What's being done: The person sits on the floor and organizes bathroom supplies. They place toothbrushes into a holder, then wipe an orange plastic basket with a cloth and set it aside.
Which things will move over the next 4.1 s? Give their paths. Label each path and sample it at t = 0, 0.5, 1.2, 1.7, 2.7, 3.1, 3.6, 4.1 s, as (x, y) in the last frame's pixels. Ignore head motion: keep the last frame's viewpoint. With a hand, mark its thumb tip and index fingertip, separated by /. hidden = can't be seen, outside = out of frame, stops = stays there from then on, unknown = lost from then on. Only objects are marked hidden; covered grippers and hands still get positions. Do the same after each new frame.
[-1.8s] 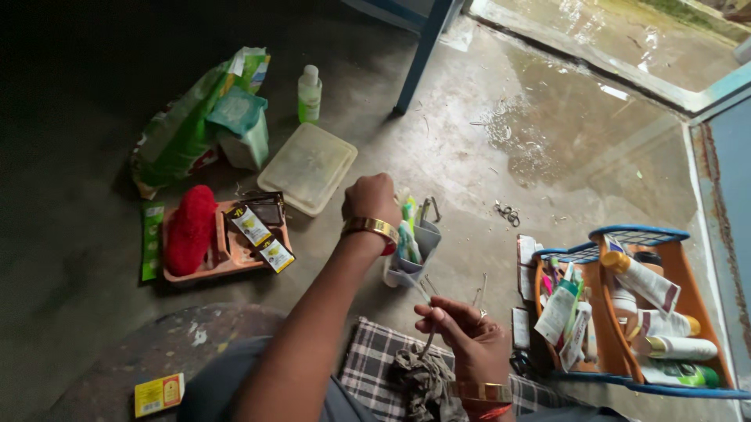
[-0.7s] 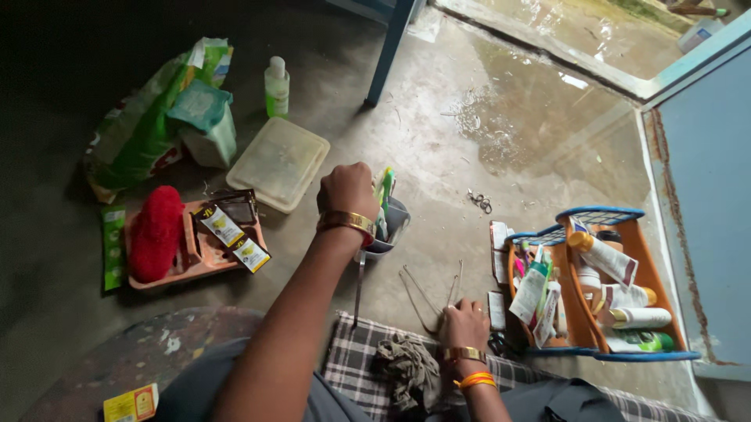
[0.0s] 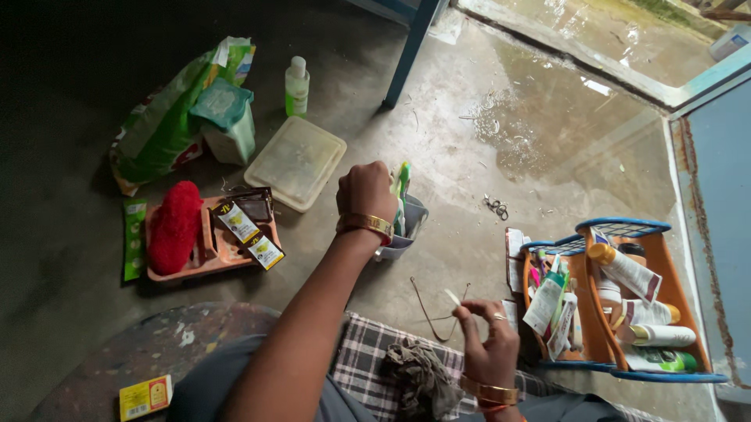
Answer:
grey and pink toothbrush holder: (402, 227) (402, 227) (409, 220) (417, 219) (411, 220) (411, 222) (412, 219) (411, 215)
U-shaped metal tongue cleaner: (454, 302) (421, 266) (368, 283) (377, 282) hidden hidden hidden hidden
U-shaped copper tongue cleaner: (441, 334) (441, 334) (441, 334) (441, 334) (441, 334) (445, 327) (438, 290) (378, 260)
left hand: (385, 186)/(388, 180) (389, 185)/(390, 183) (394, 196)/(396, 192) (395, 203)/(401, 200) (391, 192)/(400, 186) (388, 187)/(395, 179) (391, 185)/(398, 180) (395, 182)/(399, 179)
right hand: (462, 309)/(465, 306) (431, 276)/(435, 280) (377, 276)/(378, 263) (388, 268)/(392, 255) (432, 292)/(435, 282) (447, 335)/(446, 334) (443, 306)/(440, 304) (420, 261)/(419, 254)

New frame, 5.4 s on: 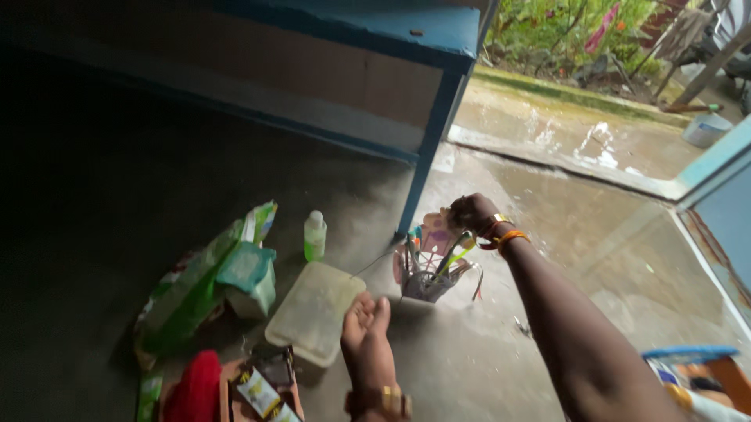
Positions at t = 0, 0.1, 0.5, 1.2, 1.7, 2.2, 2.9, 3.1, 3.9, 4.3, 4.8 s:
grey and pink toothbrush holder: (427, 270) (423, 262) (404, 247) (402, 244) stops
orange and blue plastic basket: (698, 387) (698, 387) (698, 387) (698, 387) (698, 387) (698, 387) outside outside outside outside outside
left hand: (379, 302)/(370, 294) (381, 306)/(375, 297) (393, 312)/(390, 308) (405, 315)/(405, 315) (374, 315)/(408, 326) outside/(455, 369) outside/(433, 394) outside/(434, 390) outside/(430, 386) outside/(434, 387) outside/(446, 389)
right hand: (453, 222)/(451, 216) (448, 217)/(444, 211) (420, 202)/(419, 192) (426, 197)/(428, 187) (407, 390)/(393, 347) outside outside outside outside outside outside

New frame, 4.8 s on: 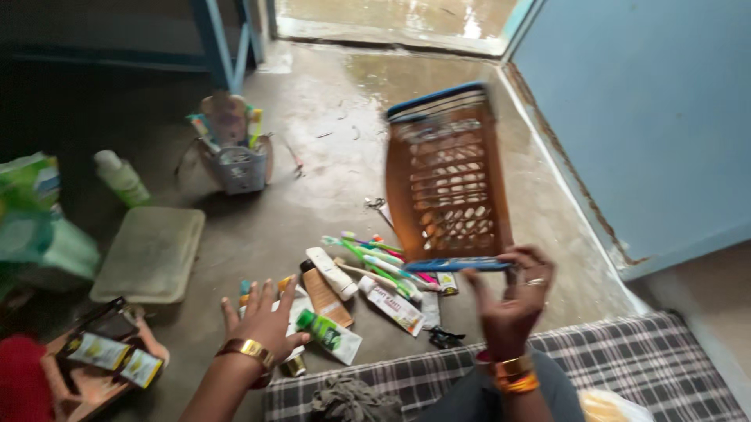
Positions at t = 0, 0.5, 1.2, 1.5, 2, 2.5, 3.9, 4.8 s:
orange and blue plastic basket: (447, 182) (534, 211) (567, 220) (616, 253) (560, 227) (560, 223) (536, 227) (536, 227)
grey cloth: (323, 399) (323, 399) (323, 399) (323, 399) (323, 399) (323, 399) (328, 410) (361, 348)
left hand: (307, 339)/(293, 277) (310, 343)/(296, 287) (309, 342)/(294, 289) (308, 344)/(295, 290) (313, 339)/(304, 279) (344, 339)/(369, 263) (277, 289)/(253, 278) (313, 334)/(317, 326)
right hand: (468, 273)/(500, 258) (590, 274)/(599, 272) (614, 277)/(623, 278) (632, 285)/(639, 296) (609, 267)/(616, 273) (540, 242)/(604, 239) (348, 411)/(332, 392) (376, 324)/(370, 315)

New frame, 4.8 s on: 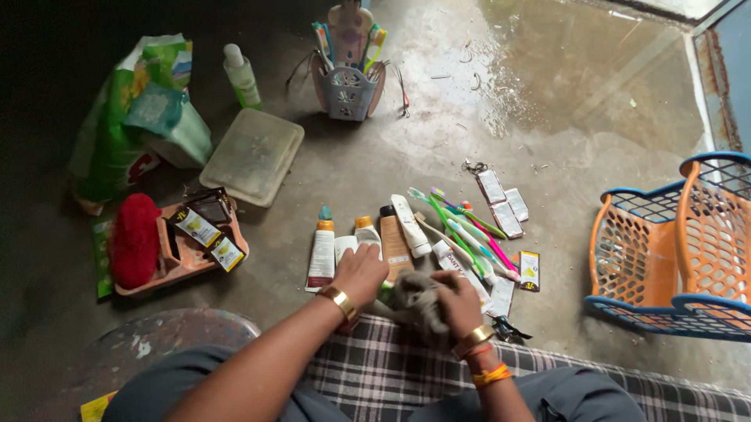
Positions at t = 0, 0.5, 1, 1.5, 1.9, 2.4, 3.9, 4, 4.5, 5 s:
grey cloth: (417, 305) (400, 308) (397, 309) (394, 306) (414, 298) (493, 267) hidden hidden hidden hidden
slim white bottle with gold cap: (345, 250) (349, 275) (343, 251) (376, 269) (356, 258) (324, 240) stops
green and white tube: (385, 288) (385, 288) (385, 288) (385, 288) (396, 293) (410, 300) (327, 267) stops
white tube with white cap: (411, 225) (411, 225) (411, 225) (411, 225) (411, 225) (411, 225) (360, 200) (357, 195) (345, 187) (345, 187)
white toothpaste tube: (460, 270) (460, 270) (460, 270) (460, 270) (460, 270) (460, 270) (390, 289) (383, 284) (346, 254) (335, 252)
bunch of colourful toothbrushes: (466, 233) (466, 233) (466, 233) (466, 233) (466, 233) (466, 233) (391, 201) (383, 194) (384, 187) (378, 170)
strip of white sachets: (499, 204) (499, 204) (499, 204) (499, 204) (499, 204) (499, 204) (436, 187) (417, 184) stops
yellow and black sachet: (529, 271) (529, 271) (529, 271) (529, 271) (529, 271) (529, 271) (529, 271) (529, 271) (526, 250) (401, 275)
left hand: (376, 276)/(382, 270) (345, 259)/(341, 250) (356, 275)/(340, 263) (362, 282)/(357, 267) (387, 268)/(401, 257) (401, 290)/(414, 290) (386, 277)/(393, 276) (382, 271)/(385, 261) (394, 275)/(401, 272) (379, 288)/(393, 281)
right hand: (438, 288)/(434, 277) (412, 315)/(405, 310) (410, 308)/(401, 301) (410, 302)/(409, 296) (439, 285)/(432, 281) (524, 277)/(519, 267) (421, 243)/(422, 213) (397, 248)/(401, 215) (509, 269)/(512, 265) (458, 294)/(460, 283)

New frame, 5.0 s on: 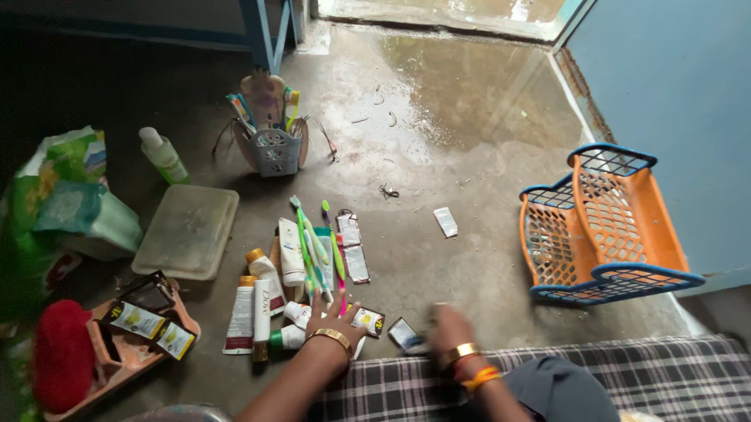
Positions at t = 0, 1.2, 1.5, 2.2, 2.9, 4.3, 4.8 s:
orange and blue plastic basket: (602, 227) (483, 252) (449, 263) (448, 272) (451, 273) stops
grey cloth: hidden (500, 272) (464, 292) (482, 236) (431, 232) (412, 283) (435, 252)
white toothpaste tube: (300, 316) (351, 339) stops
left hand: (352, 343)/(365, 331) (382, 300)/(364, 253) (396, 336)/(363, 228) (390, 331)/(375, 232) (393, 331)/(378, 228) (389, 324)/(378, 234) (389, 325)/(378, 237)
right hand: (432, 327)/(432, 315) (522, 294)/(520, 270) (492, 317)/(483, 303) (465, 254)/(465, 239) (428, 242)/(415, 225) (402, 306)/(408, 280) (455, 266)/(444, 251)

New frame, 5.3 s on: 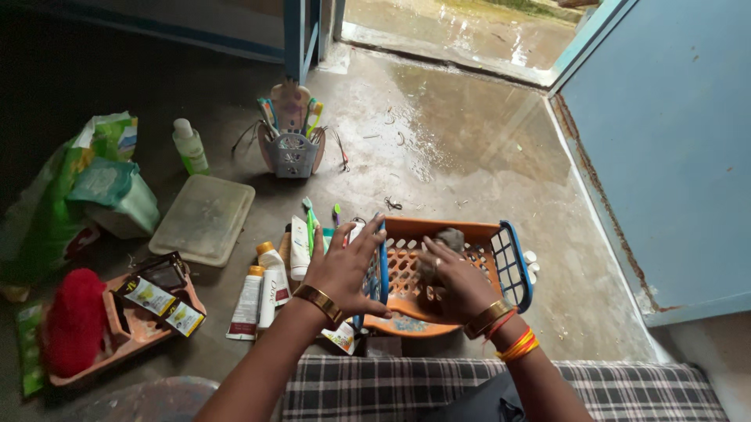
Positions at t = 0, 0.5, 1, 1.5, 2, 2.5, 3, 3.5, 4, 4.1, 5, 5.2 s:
grey cloth: (441, 250) (422, 248) (402, 283) (399, 284) (395, 277) (404, 282) (401, 263) (405, 300) (413, 275) (399, 291) (443, 304) (431, 299)
left hand: (386, 321)/(379, 234) (386, 318)/(380, 233) (385, 316)/(382, 233) (385, 317)/(384, 233) (389, 317)/(384, 215) (387, 317)/(388, 228) (392, 318)/(392, 233) (391, 320)/(390, 236) (385, 318)/(384, 223) (388, 320)/(389, 232) (384, 319)/(394, 238) (384, 320)/(392, 238)
right hand: (434, 288)/(419, 255) (425, 262)/(417, 250) (405, 270)/(398, 266) (389, 274)/(385, 261) (385, 275)/(392, 254) (397, 300)/(407, 276) (405, 278)/(400, 269) (400, 313)/(400, 308) (421, 295)/(421, 294) (398, 302)/(395, 300) (433, 319)/(439, 318) (430, 310)/(438, 309)

